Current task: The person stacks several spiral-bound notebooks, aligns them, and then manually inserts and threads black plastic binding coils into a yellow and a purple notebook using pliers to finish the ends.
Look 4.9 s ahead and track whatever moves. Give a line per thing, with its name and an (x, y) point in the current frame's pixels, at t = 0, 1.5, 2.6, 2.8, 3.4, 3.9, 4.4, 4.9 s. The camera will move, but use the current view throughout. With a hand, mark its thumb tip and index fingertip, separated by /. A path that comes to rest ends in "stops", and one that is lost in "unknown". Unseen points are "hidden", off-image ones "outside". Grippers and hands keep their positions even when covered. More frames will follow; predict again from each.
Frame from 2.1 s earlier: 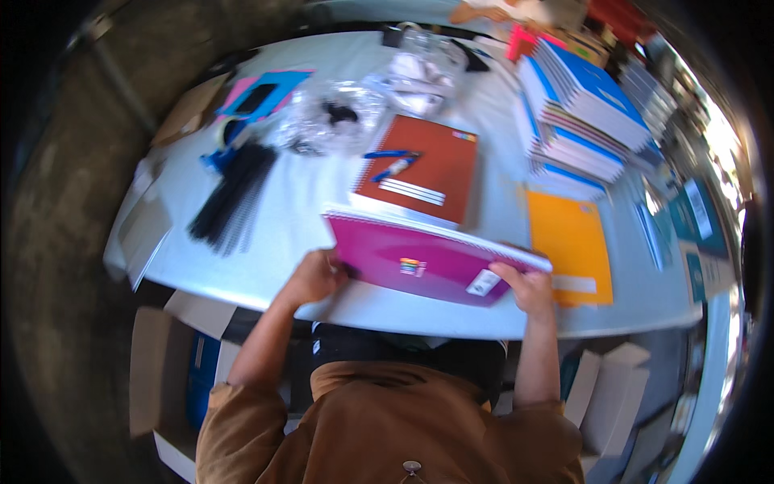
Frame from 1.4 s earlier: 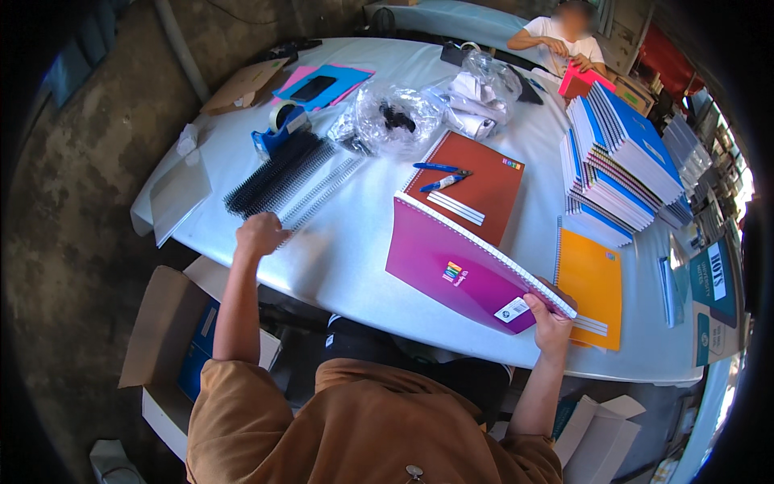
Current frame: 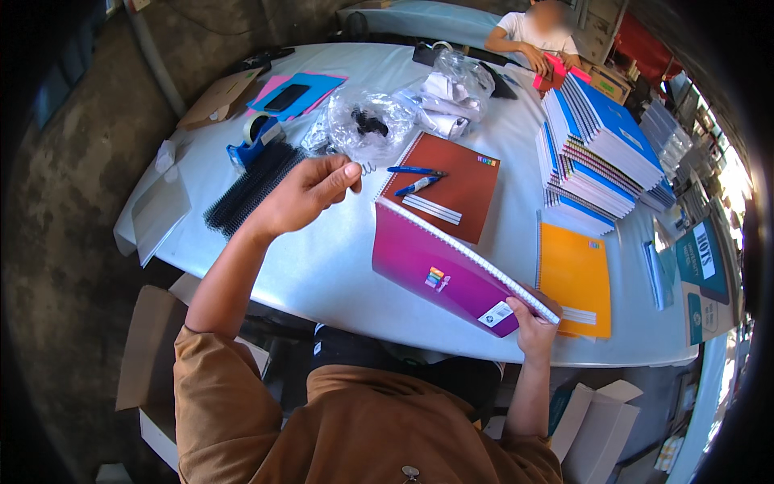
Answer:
purple notebook: (450, 269) (450, 266) (440, 274) (435, 277) (438, 291) (434, 299) (426, 294) (436, 287)
black plastic binding coil: (345, 171) (333, 200) (352, 195) (341, 191) (345, 179) (333, 185) (321, 192) (345, 191)
left hand: (361, 171)/(350, 198) (370, 204)/(369, 193) (371, 205)/(376, 187) (364, 217)/(366, 201) (382, 281)/(345, 180) (378, 276)/(325, 197) (392, 292)/(378, 225) (404, 206)/(375, 193)
right hand: (510, 300)/(512, 285) (501, 296)/(503, 282) (491, 306)/(492, 287) (489, 308)/(488, 290) (480, 326)/(480, 309) (474, 329)/(478, 309) (470, 325)/(475, 305) (490, 308)/(492, 291)

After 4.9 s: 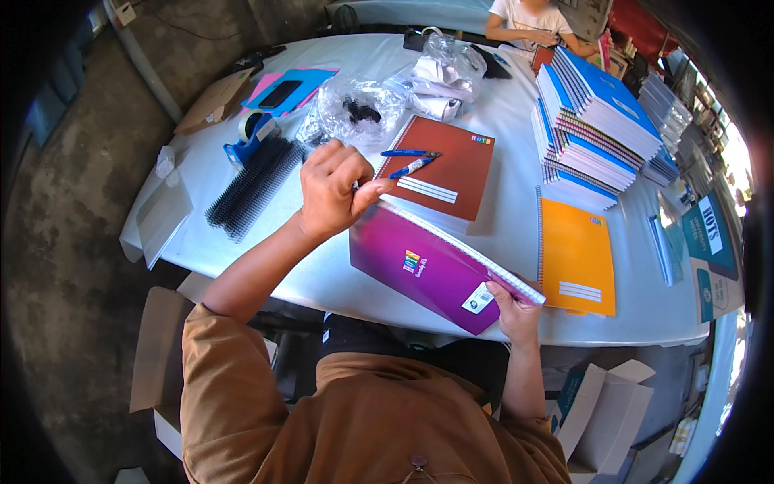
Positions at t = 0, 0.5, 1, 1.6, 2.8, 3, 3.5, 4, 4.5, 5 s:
purple notebook: (433, 266) (419, 279) (426, 277) (432, 293) (431, 299) (426, 270) (436, 281) stops
black plastic binding coil: (333, 175) (334, 198) (327, 187) (334, 213) (335, 192) (345, 180) (344, 191) (339, 184) (328, 187) (336, 186)
left hand: (391, 185)/(363, 175) (391, 269)/(360, 195) (388, 274)/(344, 200) (414, 305)/(395, 219) (398, 274)/(347, 190) (419, 302)/(397, 228) (406, 237)/(416, 218) (408, 232)/(412, 216) (410, 243)/(411, 229) (408, 249)/(413, 236)
right hand: (488, 285)/(489, 268) (473, 309)/(473, 288) (471, 315)/(473, 293) (461, 316)/(465, 292) (458, 305)/(458, 285) (471, 296)/(471, 276) (483, 286)/(483, 267) (481, 286)/(479, 267) stops

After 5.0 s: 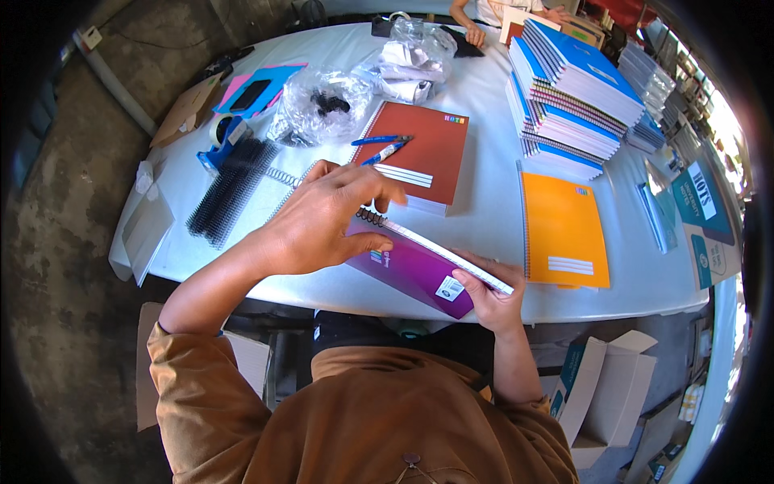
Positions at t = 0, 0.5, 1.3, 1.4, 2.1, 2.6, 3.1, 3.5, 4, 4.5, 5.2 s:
purple notebook: (411, 264) (408, 267) (403, 266) (391, 257) (374, 227) (351, 194) (350, 221) (387, 258) (377, 273) (364, 247) (339, 215)
black plastic binding coil: (296, 183) (289, 185) (306, 203) (313, 208) (357, 193) (392, 189) (401, 196) (378, 206) (381, 220) (390, 203) (398, 213)
left hand: (378, 238)/(381, 225) (377, 235)/(376, 218) (394, 275)/(391, 260) (396, 275)/(384, 247) (425, 324)/(425, 258) (448, 315)/(339, 211) (487, 275)/(472, 176) (447, 233)/(454, 222) (446, 242)/(449, 230) (461, 230)/(457, 173) (454, 321)/(434, 205)
right hand: (457, 272)/(452, 252) (451, 270)/(447, 250) (434, 284)/(424, 258) (431, 285)/(421, 260) (424, 278)/(423, 244) (411, 268)/(414, 233) (403, 256)/(407, 223) (413, 242)/(415, 224) (403, 253)/(405, 241) (404, 245)/(403, 227) (400, 268)/(406, 228)

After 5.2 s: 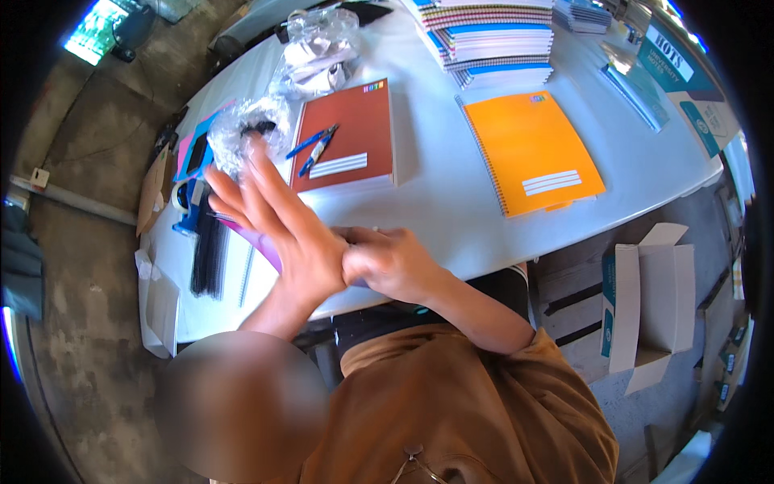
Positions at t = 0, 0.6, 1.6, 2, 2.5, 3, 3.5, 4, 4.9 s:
purple notebook: (269, 246) (317, 241) (333, 227) (333, 228) (330, 243) (380, 237) (374, 241) (255, 226) (351, 261)
black plastic binding coil: (296, 227) (297, 222) (341, 200) (339, 205) (329, 232) (395, 197) (387, 198) (241, 177) (293, 205)
left hand: (413, 302)/(317, 208) (415, 311)/(335, 213) (447, 311)/(437, 230) (461, 276)/(429, 189) (451, 316)/(414, 221) (244, 207)/(230, 185) (277, 230)/(286, 212) (230, 266)/(217, 242) (325, 196)/(330, 187)
right hand: (348, 266)/(334, 229) (354, 257)/(343, 224) (413, 226)/(410, 203) (421, 231)/(422, 205) (413, 238)/(412, 221) (445, 226)/(447, 206) (466, 208)/(473, 188) (364, 290)/(399, 198) (374, 228)/(375, 215)

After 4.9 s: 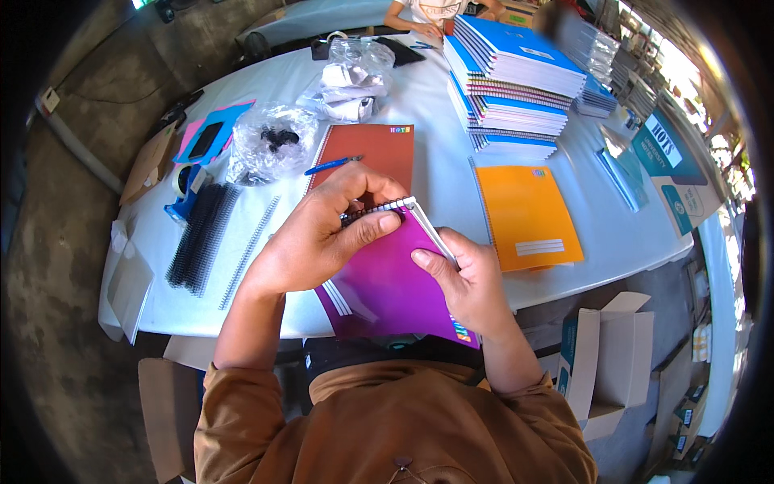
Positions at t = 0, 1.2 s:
right hand: (417, 254)/(415, 243) (421, 237)/(420, 228)

